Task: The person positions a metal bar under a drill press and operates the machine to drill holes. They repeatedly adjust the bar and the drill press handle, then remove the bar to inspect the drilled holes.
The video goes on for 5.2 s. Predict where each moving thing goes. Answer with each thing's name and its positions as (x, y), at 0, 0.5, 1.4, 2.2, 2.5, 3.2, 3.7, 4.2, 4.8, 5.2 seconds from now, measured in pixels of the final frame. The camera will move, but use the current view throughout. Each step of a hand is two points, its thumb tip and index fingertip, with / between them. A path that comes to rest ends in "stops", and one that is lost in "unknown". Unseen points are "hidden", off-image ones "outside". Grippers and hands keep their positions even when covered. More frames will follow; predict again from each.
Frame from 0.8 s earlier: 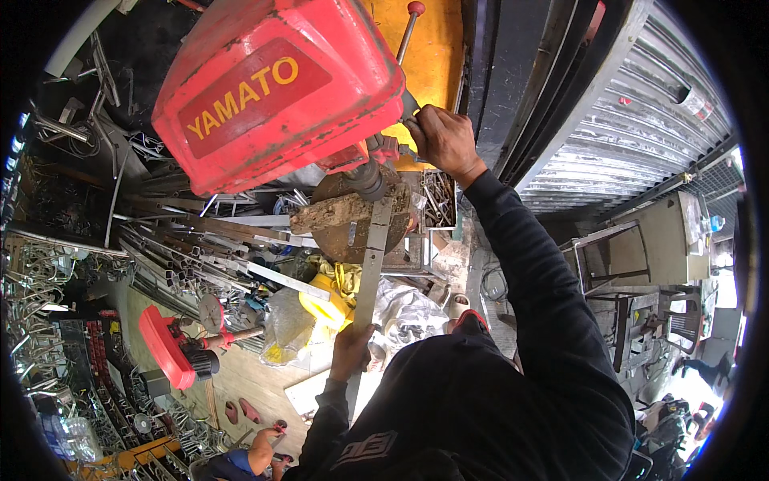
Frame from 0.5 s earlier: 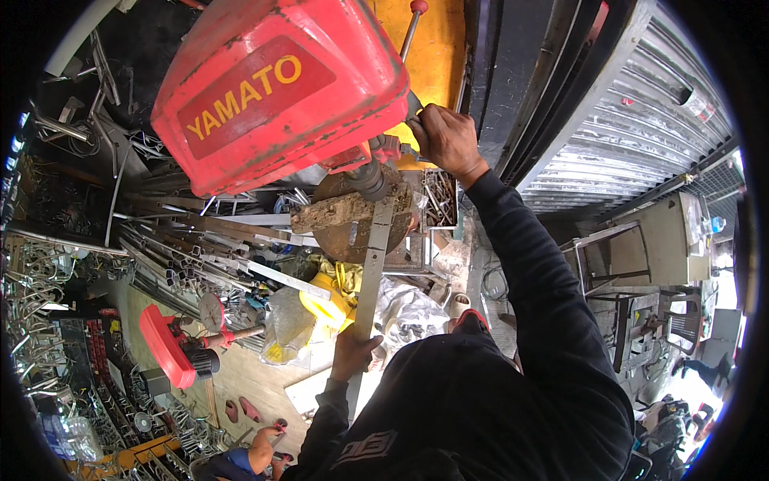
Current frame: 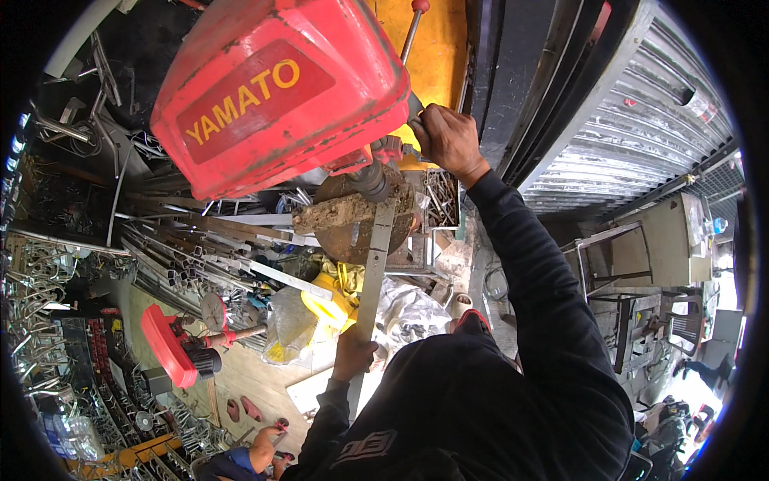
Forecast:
flat metal bar: (368, 305) (367, 305) (360, 302) (343, 316) (340, 314) (328, 305) (315, 292) (320, 294) (291, 343) (317, 355)
left hand: (374, 345)/(366, 340) (374, 345)/(368, 339) (365, 342)/(359, 336) (362, 334)/(352, 327) (358, 331)/(350, 326) (342, 325)/(335, 324) (321, 312)/(315, 306) (324, 315)/(316, 305) (288, 351)/(285, 344) (316, 371)/(308, 366)
right hand: (405, 124)/(427, 126) (405, 125)/(425, 125) (402, 125)/(420, 119) (417, 133)/(432, 138) (420, 127)/(437, 121) (421, 91)/(431, 80) (411, 92)/(430, 78) (426, 75)/(443, 53) (429, 221)/(426, 174) (304, 170)/(277, 122)

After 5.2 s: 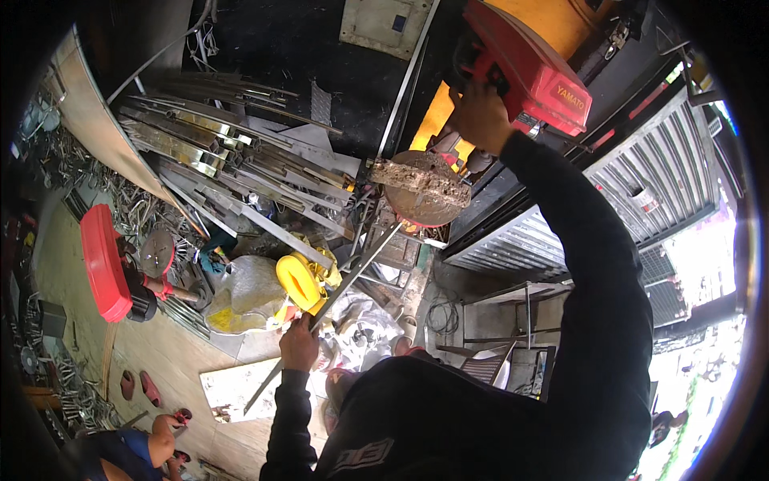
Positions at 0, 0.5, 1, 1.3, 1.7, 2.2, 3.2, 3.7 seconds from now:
flat metal bar: (324, 310) (314, 325) (316, 322) (306, 312) (329, 315) (372, 356) outside outside
left hand: (317, 329)/(309, 322) (308, 342)/(302, 345) (323, 357)/(312, 361) (314, 339)/(303, 344) (326, 336)/(318, 336) (362, 373)/(355, 370) outside outside
right hand: (451, 129)/(458, 91) (452, 99)/(449, 79) (436, 197)/(436, 183) (445, 351)/(450, 333) outside (342, 479)/(342, 479) outside outside

